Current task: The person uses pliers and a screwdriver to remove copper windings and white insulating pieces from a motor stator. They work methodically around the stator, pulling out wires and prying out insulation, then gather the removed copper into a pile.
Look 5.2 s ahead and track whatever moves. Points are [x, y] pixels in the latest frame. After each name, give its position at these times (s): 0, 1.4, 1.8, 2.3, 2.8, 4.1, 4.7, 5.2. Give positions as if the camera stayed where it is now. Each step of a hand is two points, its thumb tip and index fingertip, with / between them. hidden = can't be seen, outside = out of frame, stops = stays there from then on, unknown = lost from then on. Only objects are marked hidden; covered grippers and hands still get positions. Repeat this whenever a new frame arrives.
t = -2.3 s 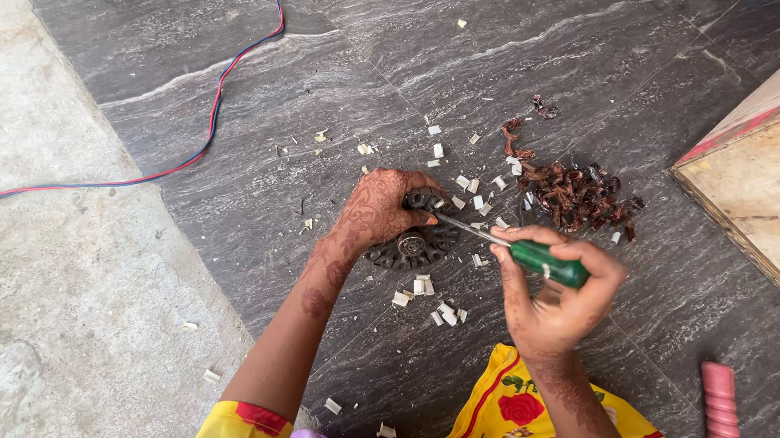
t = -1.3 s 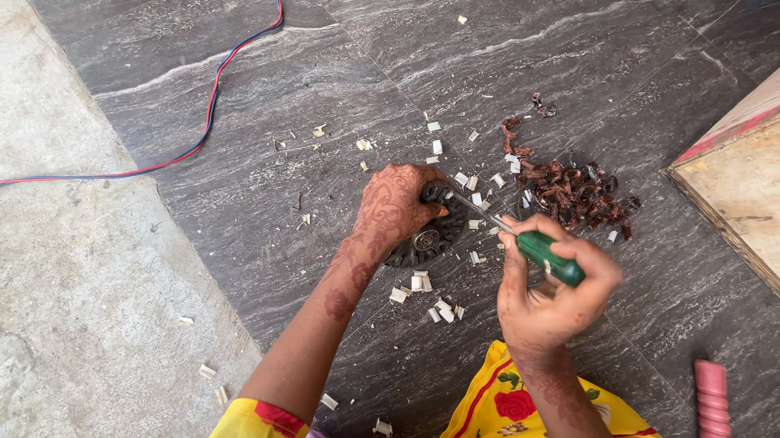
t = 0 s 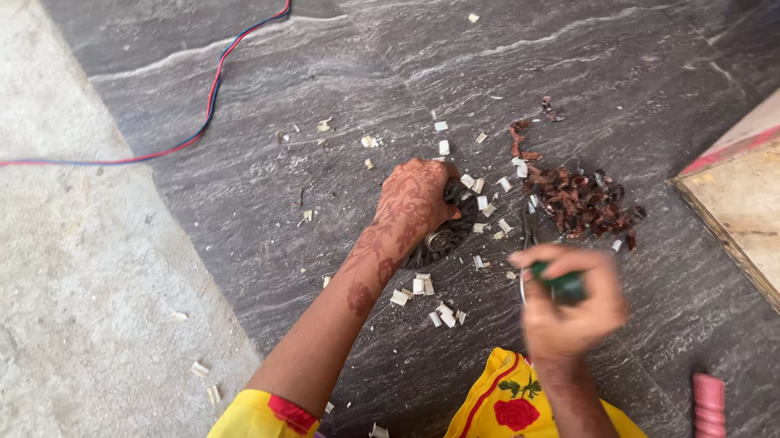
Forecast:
round slotted metal motor stator: [435, 230] [430, 255] [430, 256] [410, 255] [413, 251] [433, 239] [434, 236] [439, 234]
green-handled screwdriver: [546, 280] [568, 264] [536, 256] [503, 252] [493, 246] [565, 272] [500, 291] [467, 284]
left hand: [456, 217]/[458, 179] [451, 243]/[438, 210] [447, 242]/[438, 216] [435, 246]/[440, 216] [395, 222]/[398, 195] [420, 245]/[412, 209] [423, 247]/[423, 194] [423, 249]/[420, 193]
right hand: [534, 251]/[538, 257] [565, 261]/[603, 257] [548, 259]/[585, 254] [477, 238]/[486, 226] [458, 238]/[463, 231] [576, 267]/[555, 265] [494, 286]/[484, 287] [456, 283]/[453, 279]

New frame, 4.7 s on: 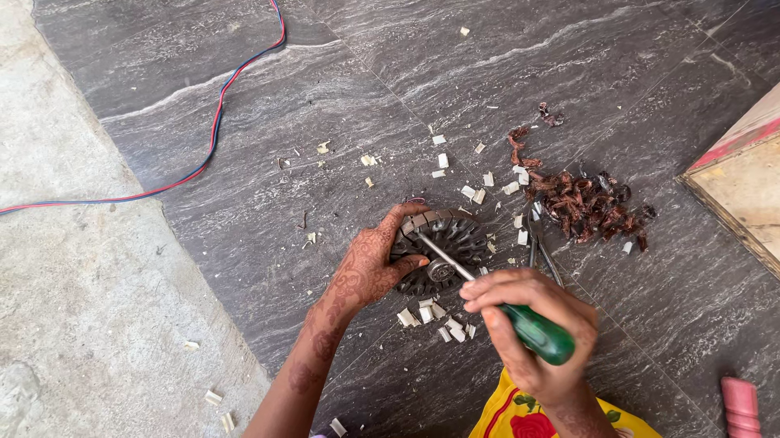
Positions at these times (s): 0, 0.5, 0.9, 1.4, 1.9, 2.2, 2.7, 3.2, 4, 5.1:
round slotted metal motor stator: [436, 252] [442, 249] [432, 254] [415, 252] [419, 259] [416, 252] [434, 260] [434, 266] [422, 267] [410, 263]
green-handled screwdriver: [502, 307] [470, 301] [548, 284] [641, 256] [532, 250] [466, 276] [462, 292] [653, 260] [534, 286] [540, 231]
left hand: [426, 264]/[423, 210] [426, 265]/[420, 209] [421, 264]/[419, 215] [380, 237]/[374, 204] [442, 243]/[427, 211] [422, 229]/[405, 209] [461, 238]/[444, 210] [469, 235]/[452, 218] [456, 234]/[434, 223] [436, 195]/[430, 223]
right hand: [496, 303]/[486, 303] [459, 301]/[455, 296] [568, 267]/[543, 269] [710, 225]/[674, 238] [503, 247]/[527, 223] [496, 245]/[494, 250] [457, 300]/[465, 289] [581, 246]/[595, 242] [496, 269]/[505, 263] [500, 242]/[501, 237]

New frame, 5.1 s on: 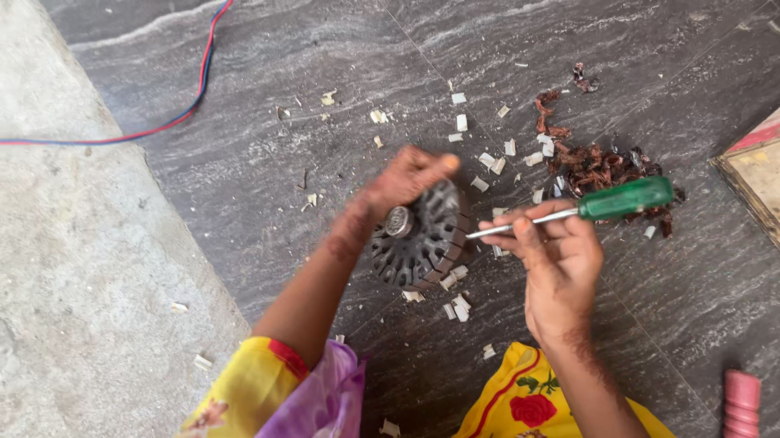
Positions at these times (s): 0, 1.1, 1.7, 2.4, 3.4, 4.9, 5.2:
round slotted metal motor stator: [418, 234] [431, 249] [428, 254] [428, 254] [432, 251] stops
green-handled screwdriver: [575, 211] [654, 234] [569, 280] [558, 288] [594, 294] [593, 290] [517, 266]
left hand: [454, 161]/[442, 192] [419, 242]/[420, 232] [418, 251]/[413, 245] [419, 252]/[417, 243] [423, 249]/[419, 242] stops
right hand: [527, 219]/[528, 214] [583, 223]/[593, 212] [511, 258]/[526, 251] [504, 258]/[521, 254] [575, 261]/[590, 249] [584, 295]/[624, 285] [512, 283]/[552, 295]

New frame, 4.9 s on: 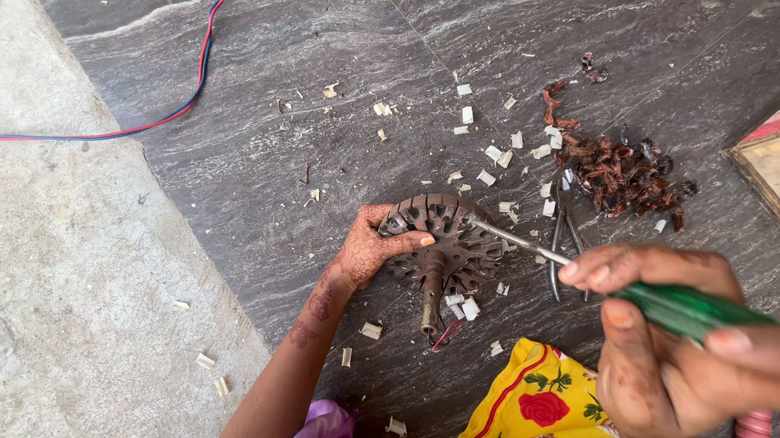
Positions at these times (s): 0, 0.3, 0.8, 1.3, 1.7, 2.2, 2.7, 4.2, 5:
green-handled screwdriver: [613, 287] [530, 262] [599, 297] [566, 298] [565, 278] [605, 294] [576, 258] [604, 279] [610, 267]
left hand: [430, 242]/[423, 235] [432, 242]/[426, 235] [431, 241]/[428, 230] [433, 241]/[430, 232] [433, 240]/[431, 227] [434, 237]/[433, 224] [432, 237]/[433, 222] [432, 240]/[428, 231] [434, 241]/[427, 234]
right hand: [603, 292]/[647, 281] [524, 280]/[567, 293] [591, 304]/[605, 284] [553, 308]/[604, 319] [569, 294]/[629, 301] [596, 301]/[644, 303] [573, 267]/[648, 280] [600, 272]/[659, 300] [622, 260]/[689, 291]

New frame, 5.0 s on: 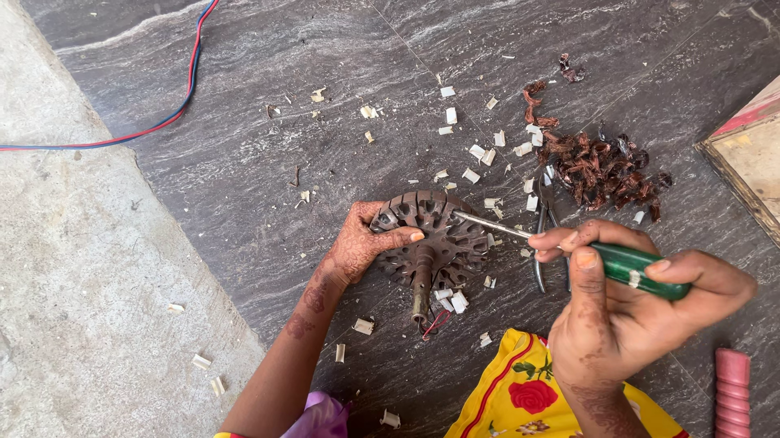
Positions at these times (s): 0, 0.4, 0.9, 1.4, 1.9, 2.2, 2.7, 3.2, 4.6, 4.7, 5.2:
round slotted metal motor stator: [428, 241] [425, 244] [426, 240] [427, 238] [427, 237] [427, 237] [424, 235] [426, 233] [422, 211] stops
green-handled screwdriver: [580, 252] [570, 273] [553, 278] [548, 279] [533, 283] [557, 256] [527, 271] [540, 256] [586, 210] [567, 207] [505, 213]
left hand: [422, 237]/[415, 231] [416, 239]/[414, 231] [417, 234]/[416, 226] [416, 234]/[415, 222] [417, 233]/[419, 217] [417, 233]/[419, 218] [418, 230]/[420, 209] [418, 227]/[420, 212] [420, 257]/[431, 213] [408, 216]/[414, 190] [419, 213]/[408, 191]
right hand: [590, 245]/[651, 271] [576, 265]/[639, 290] [555, 272]/[610, 302] [544, 272]/[597, 304] [527, 282]/[577, 312] [557, 257]/[615, 279] [514, 272]/[557, 304] [531, 255]/[576, 280] [569, 200]/[587, 190] [550, 197]/[553, 191] [488, 210]/[479, 215]

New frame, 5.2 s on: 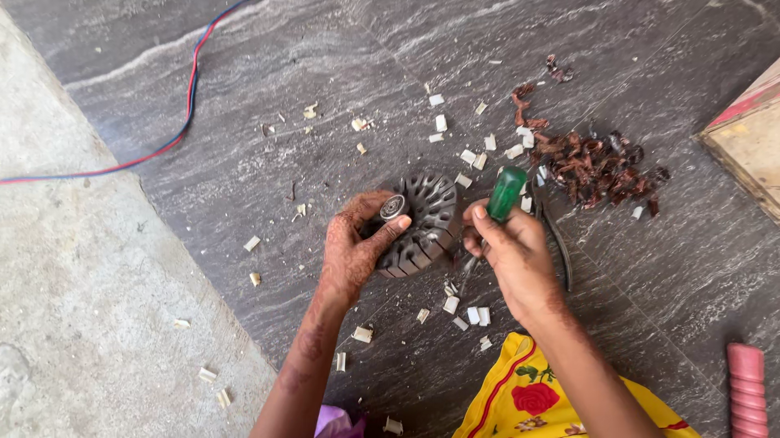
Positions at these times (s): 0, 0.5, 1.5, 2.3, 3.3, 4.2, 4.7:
round slotted metal motor stator: [414, 221] [424, 218] [470, 218] [439, 171] [419, 166] [431, 171] [427, 166]
green-handled screwdriver: [494, 217] [503, 235] [626, 200] [607, 167] [645, 175] [579, 189] [559, 226]
left hand: [410, 221]/[399, 199] [413, 184]/[404, 157] [486, 170]/[462, 161] [457, 116]/[408, 122] [441, 105]/[386, 125] [456, 111]/[405, 132] [450, 106]/[400, 124]
right hand: [477, 214]/[469, 220] [483, 227]/[488, 225] [592, 200]/[592, 193] [534, 174]/[551, 155] [544, 178]/[570, 167] [497, 197]/[522, 189] [487, 213]/[507, 210]

